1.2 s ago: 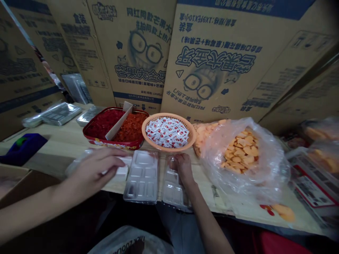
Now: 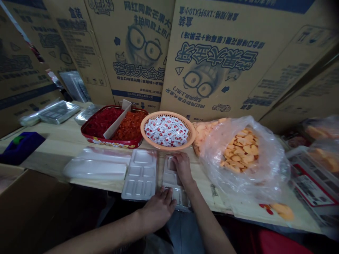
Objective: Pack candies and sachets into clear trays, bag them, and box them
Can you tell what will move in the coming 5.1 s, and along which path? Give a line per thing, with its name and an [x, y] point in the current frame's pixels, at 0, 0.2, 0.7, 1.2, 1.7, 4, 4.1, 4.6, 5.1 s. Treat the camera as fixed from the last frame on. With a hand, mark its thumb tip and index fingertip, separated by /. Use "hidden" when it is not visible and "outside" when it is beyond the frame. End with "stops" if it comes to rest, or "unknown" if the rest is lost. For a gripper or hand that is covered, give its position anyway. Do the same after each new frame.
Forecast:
left hand: [171, 211]/[175, 201] [171, 211]/[175, 200] [171, 211]/[174, 201] [173, 181]/[170, 161] [174, 180]/[167, 162] unknown
right hand: [173, 157]/[172, 156] [174, 157]/[172, 156] [174, 157]/[173, 157] [175, 157]/[174, 157] [177, 158]/[175, 157] [177, 158]/[176, 157] [177, 158]/[175, 157] [177, 158]/[175, 155] [181, 157]/[178, 153]

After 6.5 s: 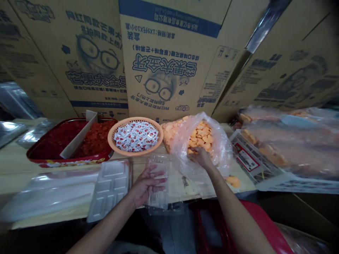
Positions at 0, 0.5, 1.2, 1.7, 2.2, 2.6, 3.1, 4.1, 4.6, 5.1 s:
clear compartment tray: [158, 183] [157, 183] [157, 182] [140, 176] [105, 174] [87, 170] [88, 169] [62, 180] [45, 187] [49, 191]
orange mango-shaped candy: [191, 151] [173, 164] [162, 163] [144, 157] [101, 157] [83, 155] [81, 154] [52, 164] [31, 171] [28, 179]
orange mango-shaped candy: hidden hidden hidden [151, 153] [110, 153] [91, 150] [89, 149] [63, 157] [45, 163] [41, 170]
pair of white and red sachets: hidden hidden hidden hidden hidden hidden [92, 163] [65, 172] [47, 179] [45, 187]
left hand: [160, 181]/[157, 167] [168, 182]/[163, 166] [160, 184]/[158, 165] [143, 179]/[143, 159] [98, 178]/[100, 161] [81, 174]/[82, 160] [80, 176]/[81, 156] unknown
right hand: [189, 153]/[191, 153] [178, 158]/[176, 154] [203, 144]/[201, 144] [154, 160]/[149, 160] [137, 143]/[135, 141] [133, 138]/[135, 139] [90, 155]/[91, 157] unknown

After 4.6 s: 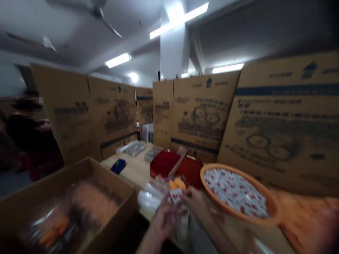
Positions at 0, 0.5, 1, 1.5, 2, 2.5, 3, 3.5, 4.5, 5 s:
clear compartment tray: [178, 201] [169, 204] [161, 196] [159, 184] [157, 182] [158, 182] [156, 183] [155, 180] [143, 175] [146, 176]
orange mango-shaped candy: [173, 185] [161, 187] [154, 184] [149, 173] [148, 172] [148, 172] [148, 172] [145, 171] [135, 171] [136, 171]
orange mango-shaped candy: [180, 183] [167, 184] [159, 180] [154, 170] [152, 169] [152, 169] [152, 169] [149, 169] [137, 167] [139, 167]
pair of white and red sachets: [177, 195] [168, 199] [159, 194] [156, 180] [155, 178] [155, 178] [155, 178] [152, 176] [143, 174] [145, 174]
small red candies: hidden hidden hidden hidden hidden [165, 180] [160, 192] [159, 184] [151, 178] [153, 180]
left hand: [175, 206]/[170, 187] [161, 208]/[158, 191] [153, 199]/[150, 188] [152, 185]/[147, 176] [153, 183]/[147, 173] [153, 183]/[147, 174] [152, 183]/[148, 174] [149, 181]/[144, 173] [142, 178]/[135, 173] [144, 179]/[136, 173]
right hand: [181, 196]/[181, 199] [178, 178]/[178, 181] [165, 169]/[166, 166] [166, 169]/[166, 169] [164, 176]/[164, 178] [164, 176]/[164, 176] [158, 181]/[156, 183] [167, 198]/[163, 200] [161, 175]/[160, 177] [163, 167]/[161, 167]

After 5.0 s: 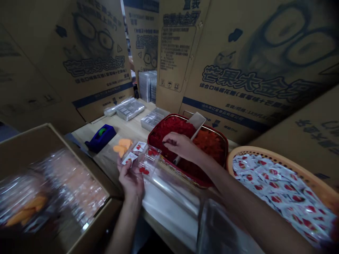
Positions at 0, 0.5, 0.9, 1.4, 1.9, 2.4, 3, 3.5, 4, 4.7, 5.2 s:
clear compartment tray: [137, 157] [152, 183] [158, 206] [166, 218] [178, 239] outside outside outside outside outside outside
orange mango-shaped candy: [120, 150] [137, 167] [148, 183] [155, 194] [172, 203] [198, 209] [235, 218] [262, 229] [259, 232] [290, 248] [233, 226]
orange mango-shaped candy: [126, 143] [146, 161] [157, 178] [165, 190] [184, 203] [212, 215] [256, 233] [287, 248] [285, 251] outside [255, 243]
pair of white and red sachets: [135, 154] [151, 178] [157, 200] [164, 212] [177, 232] outside outside outside outside outside outside
small red candies: [148, 162] [163, 198] [167, 231] [172, 248] outside outside outside outside outside outside outside
small dark candy: hidden [162, 196] [164, 227] [170, 244] outside outside outside outside outside outside outside
clear plastic tray lid: [222, 233] [222, 233] [222, 233] outside outside outside outside outside outside outside outside
clear plastic bag: [171, 205] [171, 205] [171, 205] [171, 205] [171, 205] [171, 205] [171, 205] [162, 193] [162, 196] [193, 237] outside
left hand: [132, 162]/[121, 151] [144, 188]/[136, 167] [147, 213]/[144, 185] [154, 226]/[150, 194] [157, 217]/[167, 202] outside/[182, 217] [191, 203]/[192, 198] [178, 192]/[179, 189] [177, 194]/[178, 196] [205, 233]/[190, 219] outside/[189, 235]
right hand: [166, 144]/[163, 144] [186, 200]/[178, 192] [225, 208]/[219, 196] [230, 213]/[224, 200] [206, 209]/[206, 219] [178, 193]/[183, 188] outside/[252, 245] outside outside outside outside

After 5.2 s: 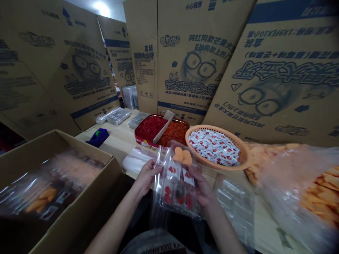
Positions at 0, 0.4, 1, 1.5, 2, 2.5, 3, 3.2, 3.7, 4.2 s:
clear compartment tray: [180, 179] [187, 181] [195, 136] [195, 138] [188, 141] [186, 150] [185, 153] [181, 155] [175, 166] [171, 191]
orange mango-shaped candy: [179, 155] [186, 159] [207, 124] [208, 128] [201, 130] [193, 134] [192, 136] [187, 137] [173, 147] [167, 168]
orange mango-shaped candy: [187, 157] [195, 162] [215, 130] [216, 134] [208, 136] [201, 138] [201, 140] [195, 141] [183, 148] [177, 169]
pair of white and red sachets: [181, 174] [187, 177] [197, 136] [196, 139] [189, 142] [186, 150] [185, 152] [182, 153] [174, 163] [171, 189]
small red candies: [179, 198] [183, 197] [182, 148] [180, 148] [176, 152] [176, 164] [175, 167] [174, 170] [173, 186] [171, 214]
small dark candy: [178, 194] [182, 193] hidden hidden hidden [175, 162] [175, 164] [173, 168] [171, 183] [171, 209]
clear plastic tray lid: [180, 181] [187, 183] [195, 136] [195, 137] [188, 140] [186, 149] [185, 153] [181, 154] [175, 166] [171, 191]
clear plastic bag: [161, 182] [163, 169] [177, 177] [176, 179] [169, 175] [171, 176] [172, 176] [172, 177] [175, 181] [171, 203]
left hand: [163, 167]/[159, 165] [158, 166]/[156, 168] [164, 180]/[158, 167] [163, 182]/[158, 169] [160, 175]/[156, 167] [162, 172]/[160, 167] [161, 168]/[160, 163] [164, 168]/[163, 163] [167, 172]/[169, 167] [165, 169]/[166, 167]
right hand: [187, 169]/[186, 166] [194, 173]/[194, 169] [209, 136]/[207, 132] [208, 142]/[208, 140] [201, 144]/[202, 144] [194, 150]/[197, 147] [195, 151]/[197, 146] [190, 152]/[192, 149] [183, 160]/[183, 153] [179, 158]/[177, 155]

